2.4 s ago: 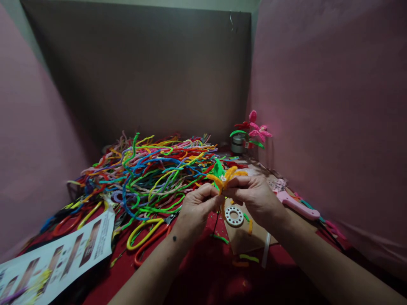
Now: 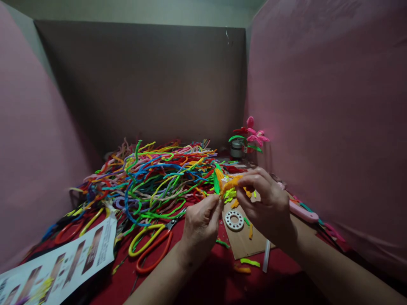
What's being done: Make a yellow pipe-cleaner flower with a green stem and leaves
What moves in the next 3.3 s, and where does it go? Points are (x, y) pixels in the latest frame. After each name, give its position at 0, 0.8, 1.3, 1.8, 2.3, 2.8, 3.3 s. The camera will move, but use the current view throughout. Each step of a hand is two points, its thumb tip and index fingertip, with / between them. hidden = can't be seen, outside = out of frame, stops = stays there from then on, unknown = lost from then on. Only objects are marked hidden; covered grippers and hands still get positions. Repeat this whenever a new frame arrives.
yellow-orange pipe-cleaner flower on a stem: (224, 186) (233, 188) (231, 187) (227, 185) (219, 184) (207, 176) (207, 177)
left hand: (223, 203)/(225, 215) (226, 208)/(227, 221) (224, 208)/(231, 210) (227, 206)/(233, 209) (220, 198)/(223, 208) (211, 188)/(211, 192) (213, 188)/(211, 193)
right hand: (241, 188)/(238, 188) (226, 202)/(227, 199) (226, 204)/(228, 202) (227, 201)/(226, 203) (232, 195)/(224, 185) (252, 190)/(245, 189) (249, 185)/(246, 187)

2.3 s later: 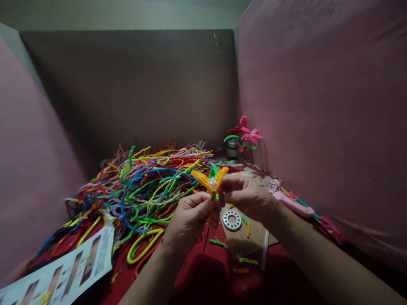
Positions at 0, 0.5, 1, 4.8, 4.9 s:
yellow-orange pipe-cleaner flower on a stem: (212, 186) (201, 179) (202, 180) (210, 186) (210, 186)
pink hot glue gun: (287, 202) hidden hidden (259, 219) (259, 220)
yellow-orange pipe-cleaner petal: hidden (238, 181) (236, 180) (229, 184) (229, 184)
left hand: (214, 200)/(217, 209) (206, 190)/(206, 194) (207, 190)/(207, 195) (218, 197)/(218, 201) (218, 197)/(219, 200)
right hand: (226, 197)/(218, 187) (249, 189)/(242, 188) (246, 184)/(243, 186) (275, 232)/(257, 215) (274, 231)/(258, 216)

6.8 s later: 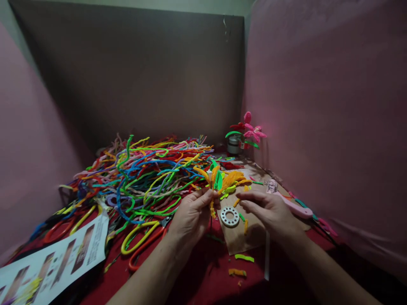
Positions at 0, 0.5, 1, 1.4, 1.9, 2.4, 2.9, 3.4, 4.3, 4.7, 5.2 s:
yellow-orange pipe-cleaner flower on a stem: (209, 180) (212, 182) (219, 183) (219, 183) (221, 185) (222, 186) (225, 188) (232, 190) (231, 194) (227, 189) (197, 171)
left hand: (217, 192)/(218, 193) (219, 195)/(219, 195) (218, 195)/(222, 199) (218, 196)/(221, 205) (219, 201)/(219, 211) (222, 204)/(222, 212) (225, 209)/(222, 216) (222, 205)/(223, 212) (219, 205)/(221, 213) (219, 203)/(220, 210) (206, 184)/(202, 186)
right hand: (243, 200)/(236, 197) (225, 193)/(227, 190) (221, 194)/(219, 194) (220, 195)/(220, 196) (218, 198)/(218, 198) (221, 200)/(223, 204) (224, 205)/(222, 203) (227, 205)/(228, 202) (222, 203)/(227, 197) (217, 203)/(222, 195) (247, 190)/(241, 192)

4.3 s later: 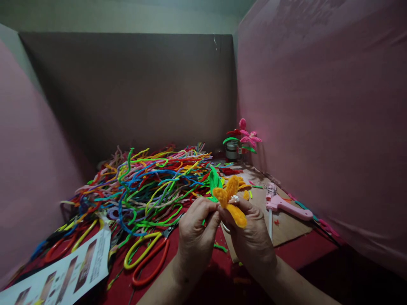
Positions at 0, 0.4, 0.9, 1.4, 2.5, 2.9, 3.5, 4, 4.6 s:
yellow-orange pipe-cleaner flower on a stem: (230, 200) (225, 196) (196, 180) (215, 190) (211, 188) stops
pink hot glue gun: (284, 204) (284, 204) (284, 204) (284, 204) (276, 201) (276, 196) (268, 234) (257, 235) (255, 236)
yellow-orange pipe-cleaner petal: hidden hidden (236, 183) (235, 183) (229, 189) (225, 189) (224, 189) (226, 191) (226, 192)
left hand: (219, 212)/(221, 219) (219, 210)/(220, 216) (206, 192)/(202, 194) (221, 205)/(221, 206) (219, 201)/(217, 201) (217, 199)/(213, 204) (215, 199)/(216, 203) (217, 202)/(219, 201) (218, 202)/(220, 202)
right hand: (222, 210)/(226, 204) (216, 210)/(221, 202) (247, 195)/(241, 197) (230, 208)/(228, 209) (288, 206)/(278, 191) (285, 206)/(275, 188) (279, 246)/(263, 230) (271, 252)/(254, 228) (269, 251)/(257, 228)

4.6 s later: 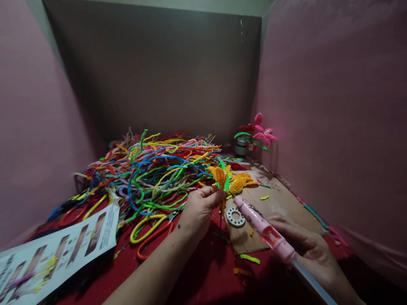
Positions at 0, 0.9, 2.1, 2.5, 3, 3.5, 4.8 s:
pink hot glue gun: (266, 230) (266, 231) (267, 234) (283, 216) (281, 198) (299, 203) (299, 203)
yellow-orange pipe-cleaner petal: (237, 185) (237, 184) (237, 184) (233, 181) (233, 179) (238, 180) (250, 178)
left hand: (227, 193)/(229, 194) (227, 193)/(230, 191) (228, 193)/(229, 191) (225, 188)/(224, 190) (224, 189)/(221, 189) (228, 192)/(227, 191) (227, 195)/(227, 199)
right hand: (278, 248)/(267, 223) (277, 250)/(267, 225) (280, 254)/(269, 230) (294, 229)/(287, 213) (290, 203)/(284, 200) (243, 197)/(234, 192) (239, 190)/(235, 190)

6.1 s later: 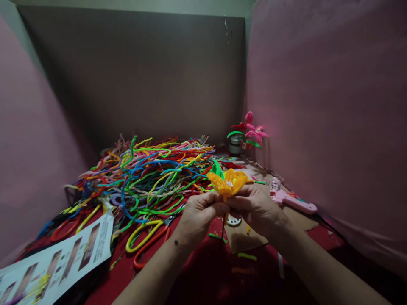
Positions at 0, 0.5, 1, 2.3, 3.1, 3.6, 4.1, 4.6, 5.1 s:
yellow-orange pipe-cleaner flower on a stem: (226, 185) (231, 188) (230, 188) (218, 180) (216, 165) (216, 170) (213, 171) (196, 166) (194, 168)
left hand: (231, 207)/(229, 212) (229, 204)/(231, 209) (229, 208)/(230, 213) (211, 183)/(209, 197) (219, 182)/(215, 184) (218, 184)/(219, 187) (214, 187)/(213, 189) (201, 179)/(199, 184) (198, 180)/(198, 185)
right hand: (226, 199)/(222, 198) (228, 197)/(222, 190) (227, 202)/(223, 196) (215, 195)/(214, 205) (213, 180)/(211, 176) (217, 186)/(209, 178) (212, 188)/(202, 182) (248, 175)/(244, 175) (252, 171)/(249, 173)

